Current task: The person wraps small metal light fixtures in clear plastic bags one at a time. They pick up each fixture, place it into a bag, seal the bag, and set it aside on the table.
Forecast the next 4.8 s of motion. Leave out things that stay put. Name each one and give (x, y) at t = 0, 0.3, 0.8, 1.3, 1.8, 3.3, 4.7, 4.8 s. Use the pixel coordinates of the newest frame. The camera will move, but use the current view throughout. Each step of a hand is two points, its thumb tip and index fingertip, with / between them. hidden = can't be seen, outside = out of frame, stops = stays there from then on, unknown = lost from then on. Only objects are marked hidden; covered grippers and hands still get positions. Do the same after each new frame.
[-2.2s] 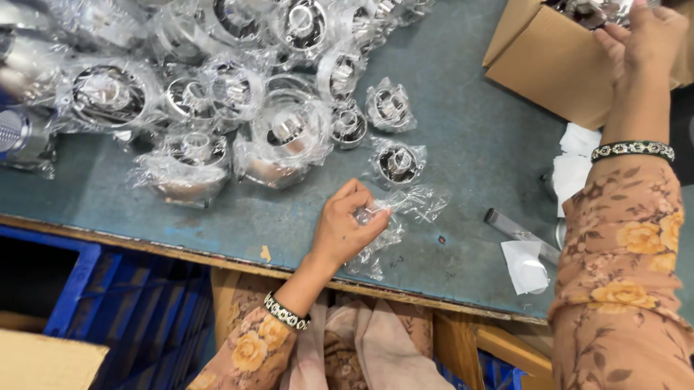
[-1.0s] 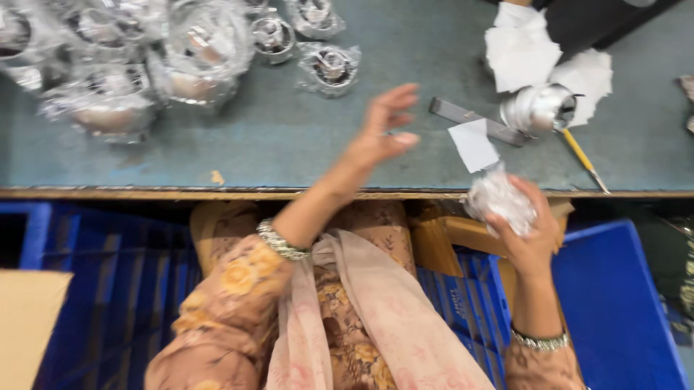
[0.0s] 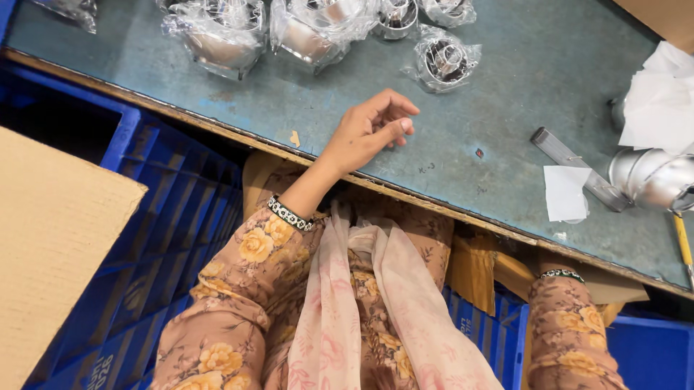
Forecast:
small silver light fixture: (445, 62) (445, 62) (445, 62) (445, 62) (445, 62) (445, 62) (422, 136) (423, 139)
clear plastic bag: (442, 62) (442, 62) (442, 62) (442, 62) (442, 62) (442, 62) (428, 127) (428, 130)
left hand: (406, 123)/(411, 114) (409, 123)/(414, 116) (410, 124)/(415, 118) (405, 128)/(408, 121) (404, 130)/(408, 124) (405, 131)/(409, 126) (437, 162)/(444, 94) (436, 165)/(446, 97)
right hand: (523, 197)/(542, 184) (524, 218)/(542, 212) (552, 245)/(575, 254) (507, 223)/(507, 217) (482, 182)/(485, 173) (550, 166)/(558, 166) (446, 140)/(449, 124) (445, 143)/(449, 129)

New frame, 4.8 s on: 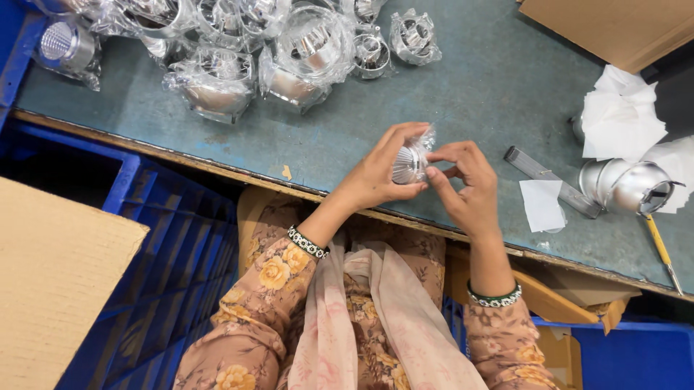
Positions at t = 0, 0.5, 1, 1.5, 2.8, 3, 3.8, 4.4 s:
small silver light fixture: (409, 165) (412, 159) (406, 144) (402, 140) (409, 149) (404, 146) (412, 165) (392, 143)
clear plastic bag: (413, 156) (416, 152) (410, 137) (406, 135) (414, 148) (409, 146) (416, 165) (400, 146)
left hand: (423, 188)/(425, 127) (426, 190)/(424, 123) (418, 158)/(414, 113) (393, 130)/(411, 117) (415, 148)/(420, 127) (407, 146)/(415, 125) (421, 169)/(428, 148) (379, 120)/(394, 112)
right hand: (429, 167)/(431, 154) (432, 163)/(434, 153) (414, 164)/(423, 150) (410, 163)/(414, 161) (439, 137)/(432, 138) (438, 141)/(430, 142) (444, 162)/(438, 167) (434, 164)/(424, 170)

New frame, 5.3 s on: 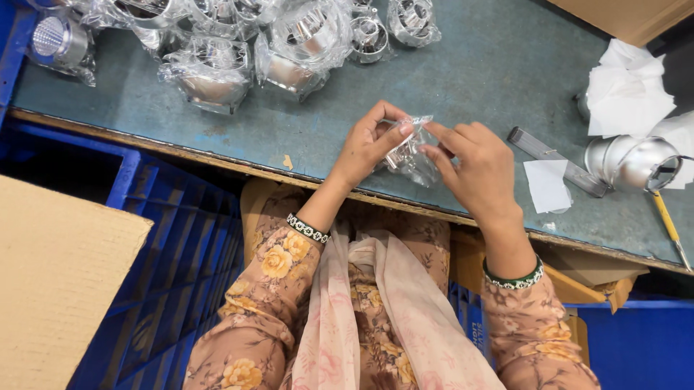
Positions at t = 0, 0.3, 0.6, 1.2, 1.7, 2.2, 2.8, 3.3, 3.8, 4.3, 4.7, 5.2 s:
small silver light fixture: (401, 146) (400, 146) (410, 122) (455, 112) outside hidden hidden hidden hidden hidden hidden hidden
clear plastic bag: (410, 149) (412, 147) (421, 129) (402, 126) (410, 137) (415, 129) (380, 151) (403, 197) stops
small silver light fixture: (413, 21) (413, 21) (413, 21) (413, 21) (413, 21) (413, 21) (429, 48) (416, 147) (415, 160) (420, 162) (424, 159) (413, 158)
clear plastic bag: (414, 22) (414, 22) (414, 22) (414, 22) (414, 22) (414, 22) (427, 47) (416, 145) (417, 163) (424, 164) (426, 163) (415, 155)
left hand: (407, 129)/(408, 123) (402, 125)/(406, 115) (409, 136)/(409, 112) (362, 105)/(388, 105) (377, 104)/(397, 98) (385, 101)/(399, 87) (390, 116)/(378, 101) (427, 186)/(409, 89) (420, 191)/(425, 121) (415, 196)/(439, 124) (427, 199)/(425, 101) (428, 186)/(428, 126)
right hand: (426, 151)/(430, 128) (408, 164)/(418, 118) (419, 151)/(442, 102) (472, 122)/(469, 114) outside outside (415, 74)/(429, 29) (432, 189)/(428, 132) (436, 167)/(438, 154) (454, 140)/(447, 144) (435, 139)/(439, 132) (429, 144)/(422, 137)

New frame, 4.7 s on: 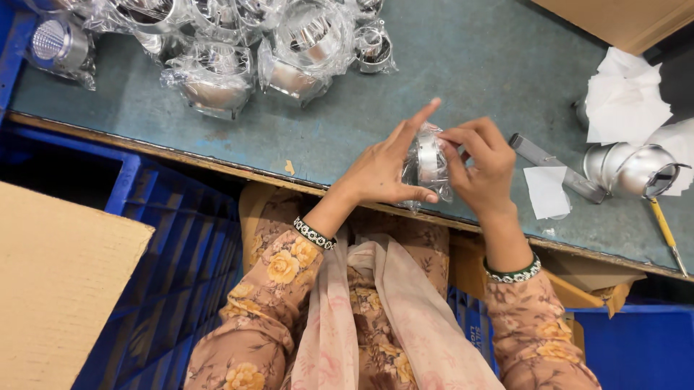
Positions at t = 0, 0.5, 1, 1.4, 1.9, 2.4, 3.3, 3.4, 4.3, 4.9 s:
small silver light fixture: (429, 159) (418, 158) (422, 147) (414, 144) (413, 148) (411, 142) outside outside hidden hidden
clear plastic bag: (432, 163) (420, 155) (425, 146) (432, 142) (430, 142) (422, 139) (431, 142) (430, 145) (386, 143) hidden
small silver light fixture in plastic: (372, 48) (372, 48) (372, 48) (372, 48) (372, 48) (372, 48) (372, 48) (372, 48) (391, 52) (425, 157)
left hand: (433, 198)/(432, 102) (434, 185)/(433, 127) (434, 173)/(423, 118) (434, 174)/(426, 118) (437, 173)/(417, 111) (432, 172)/(416, 103) (422, 161)/(423, 108) (421, 162)/(422, 107) (392, 146)/(392, 125) (432, 185)/(438, 125)
right hand: (441, 140)/(445, 132) (435, 144)/(429, 137) (462, 128)/(449, 132) (479, 128)/(468, 127) (484, 127)/(491, 114) (453, 140)/(443, 131) outside outside (388, 70)/(405, 40) (440, 169)/(452, 140)

